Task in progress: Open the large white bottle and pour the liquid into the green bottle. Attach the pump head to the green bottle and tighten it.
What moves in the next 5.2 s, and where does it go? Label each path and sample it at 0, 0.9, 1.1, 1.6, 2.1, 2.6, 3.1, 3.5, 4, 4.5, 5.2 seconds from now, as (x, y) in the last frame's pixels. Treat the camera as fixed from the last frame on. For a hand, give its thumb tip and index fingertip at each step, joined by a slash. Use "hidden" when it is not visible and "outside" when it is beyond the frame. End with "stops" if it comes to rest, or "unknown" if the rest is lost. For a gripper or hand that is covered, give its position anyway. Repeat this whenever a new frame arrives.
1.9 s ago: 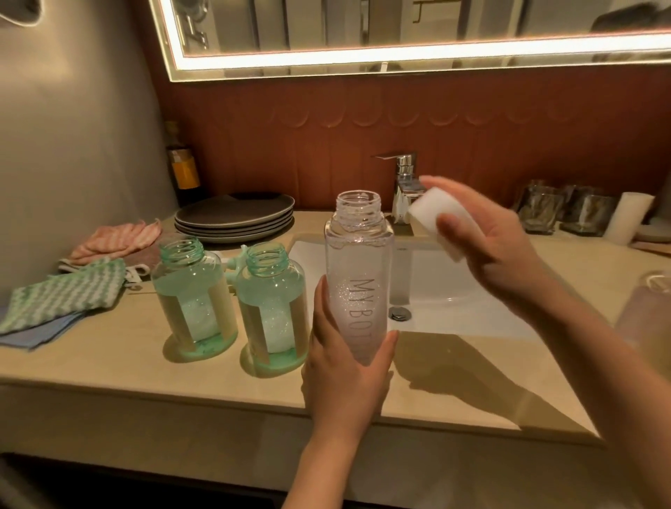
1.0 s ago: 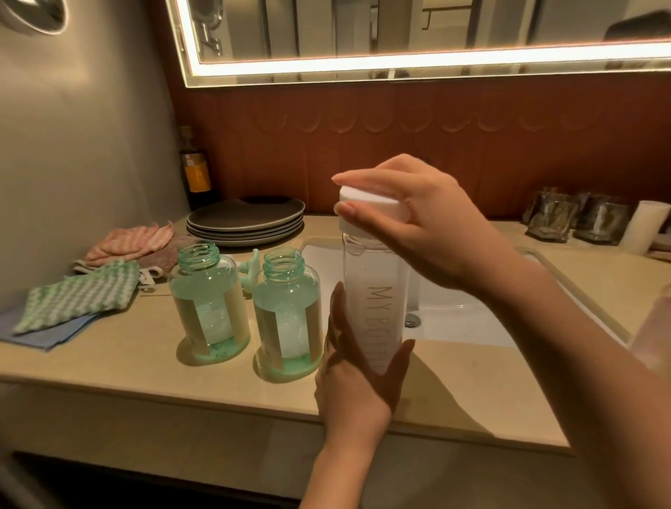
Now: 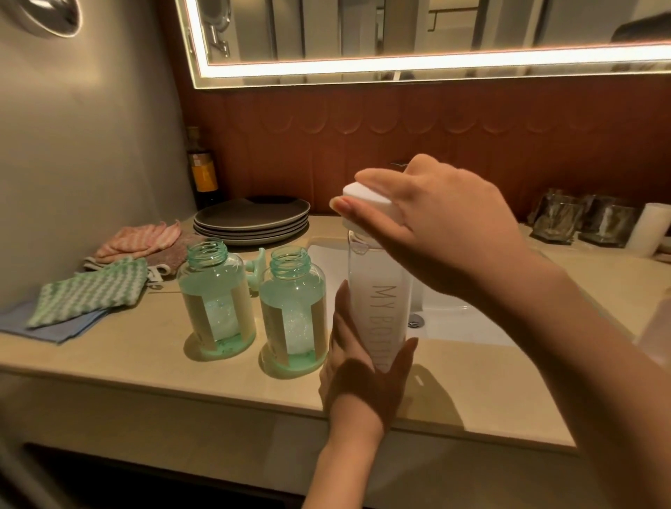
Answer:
tall clear white bottle: (380, 302) (378, 303) (380, 303) (382, 303) (381, 304) (379, 303) (376, 302) (374, 301) (267, 374) (103, 298) (132, 281)
white bottle cap: (373, 206) (374, 206) (381, 206) (382, 215) (379, 212) (377, 217) (368, 211) (366, 210) (236, 250) (45, 197) (106, 206)
left hand: (432, 334)/(347, 282) (428, 336)/(345, 281) (422, 333)/(339, 286) (431, 336)/(348, 284) (422, 334)/(334, 280) (422, 336)/(335, 290) (416, 334)/(343, 283) (421, 341)/(345, 283) (361, 443)/(241, 333) (167, 313)/(93, 286) (184, 315)/(90, 282)
right hand: (338, 195)/(353, 172) (342, 234)/(365, 182) (358, 210)/(412, 202) (345, 210)/(319, 179) (362, 208)/(445, 213) (359, 255)/(312, 187) (317, 234)/(335, 188) (309, 233)/(356, 202) (177, 172)/(297, 235) (257, 148)/(260, 219) (248, 280)/(260, 280)

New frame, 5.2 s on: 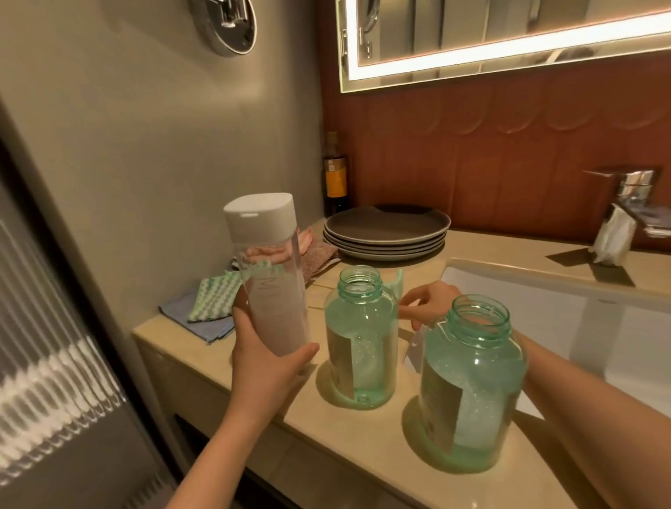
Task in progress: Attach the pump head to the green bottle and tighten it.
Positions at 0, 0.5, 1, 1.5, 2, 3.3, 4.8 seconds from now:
green and white pump head: hidden (408, 282) (538, 219) (621, 90) (488, 266) (479, 295) (482, 297)
left hand: (320, 343)/(240, 291) (288, 349)/(228, 283) (502, 423)/(418, 317) (569, 440)/(432, 322) (523, 415)/(406, 343) (550, 438)/(414, 338) (525, 418)/(407, 332)
right hand: (384, 308)/(394, 308) (423, 268)/(435, 270) (531, 167)/(542, 151) outside (489, 205)/(474, 186) (442, 367)/(433, 301) (458, 373)/(452, 287)

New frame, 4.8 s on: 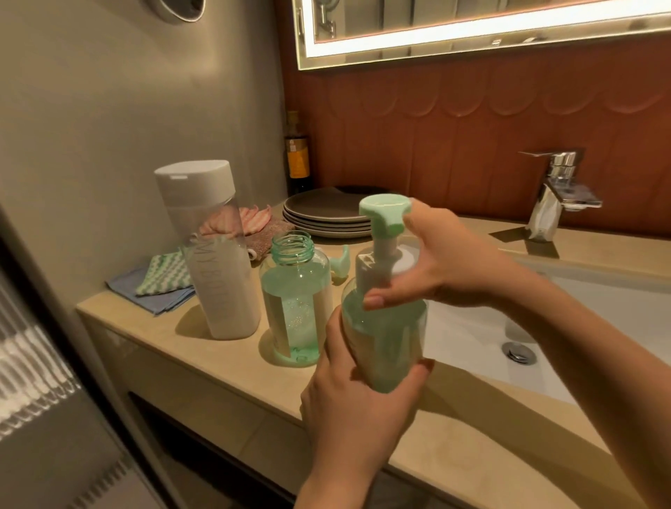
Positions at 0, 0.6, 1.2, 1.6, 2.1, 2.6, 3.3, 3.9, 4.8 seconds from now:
green bottle: (385, 344) (387, 344) (380, 338) (389, 347) (385, 344) (381, 349) (337, 317) (292, 284) (280, 291)
green bottle: (298, 301) (298, 301) (298, 301) (298, 301) (298, 301) (298, 301) (244, 307) (214, 351) (313, 351)
green and white pump head: (385, 248) (388, 251) (381, 241) (393, 251) (385, 247) (381, 248) (334, 224) (271, 217) (271, 215)
green and white pump head: (339, 263) (339, 263) (339, 263) (339, 263) (339, 263) (339, 263) (339, 263) (343, 256) (350, 245)
left hand: (432, 361)/(337, 292) (438, 364)/(345, 297) (431, 354)/(334, 290) (447, 383)/(362, 300) (432, 354)/(331, 296) (353, 330)/(277, 287) (290, 306)/(217, 258) (278, 358)/(200, 276) (377, 383)/(306, 286)
right hand: (357, 313)/(364, 242) (413, 288)/(374, 257) (339, 291)/(337, 252) (366, 296)/(325, 253) (336, 292)/(344, 279) (324, 287)/(340, 279) (288, 234)/(310, 248) (261, 177)/(271, 200) (370, 225)/(381, 207)

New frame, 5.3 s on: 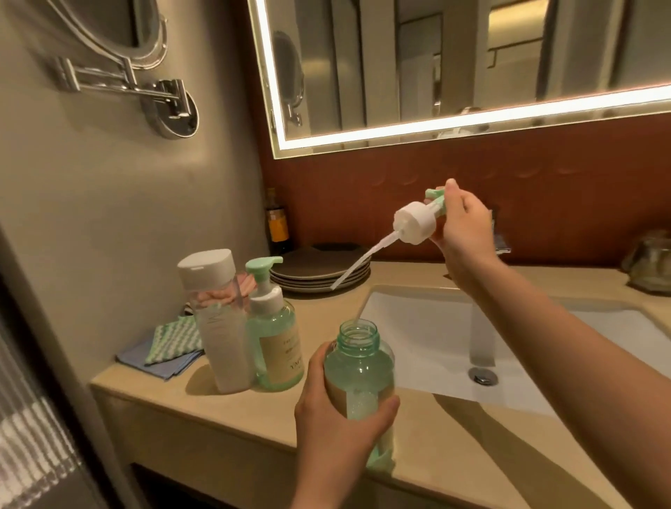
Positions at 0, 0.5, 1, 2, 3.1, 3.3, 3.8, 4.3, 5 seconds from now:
green bottle: (361, 388) (372, 387) (368, 378) stops
green and white pump head: (419, 219) (404, 230) (362, 304) (357, 310) stops
left hand: (399, 401)/(336, 336) (413, 404)/(358, 347) (403, 396)/(352, 337) (408, 399)/(350, 334) (409, 392)/(342, 332) (405, 394)/(346, 332) (407, 392)/(347, 333) (408, 394)/(346, 331) (406, 398)/(346, 335)
right hand: (450, 182)/(436, 187) (405, 181)/(398, 180) (347, 261)/(334, 253) (373, 338)/(330, 315) (377, 307)/(352, 298) (342, 327)/(311, 295) (388, 311)/(364, 305) (348, 310)/(317, 288) (352, 322)/(321, 294)

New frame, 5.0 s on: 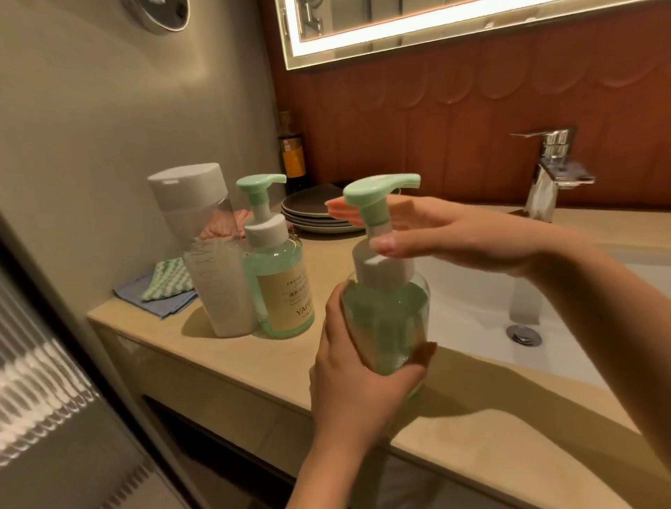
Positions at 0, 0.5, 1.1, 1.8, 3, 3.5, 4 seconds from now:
left hand: (444, 364)/(364, 275) (447, 356)/(363, 276) (457, 355)/(363, 269) (443, 356)/(360, 273) (440, 353)/(362, 277) (443, 348)/(361, 271) (433, 354)/(348, 275)
right hand: (374, 256)/(332, 218) (446, 257)/(395, 243) (417, 317)/(347, 238) (348, 247)/(317, 223) (373, 279)/(342, 246) (366, 278)/(325, 233) (367, 290)/(346, 228)

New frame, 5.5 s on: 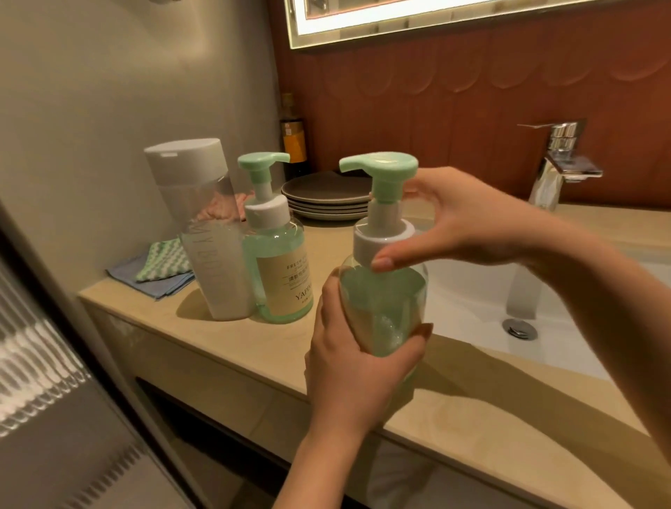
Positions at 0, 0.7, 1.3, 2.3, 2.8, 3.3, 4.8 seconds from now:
right hand: (376, 260)/(355, 216) (368, 253)/(358, 221) (371, 245)/(341, 229) (345, 237)/(363, 224) (375, 238)/(339, 230) (330, 241)/(322, 214) (319, 259)/(337, 223)

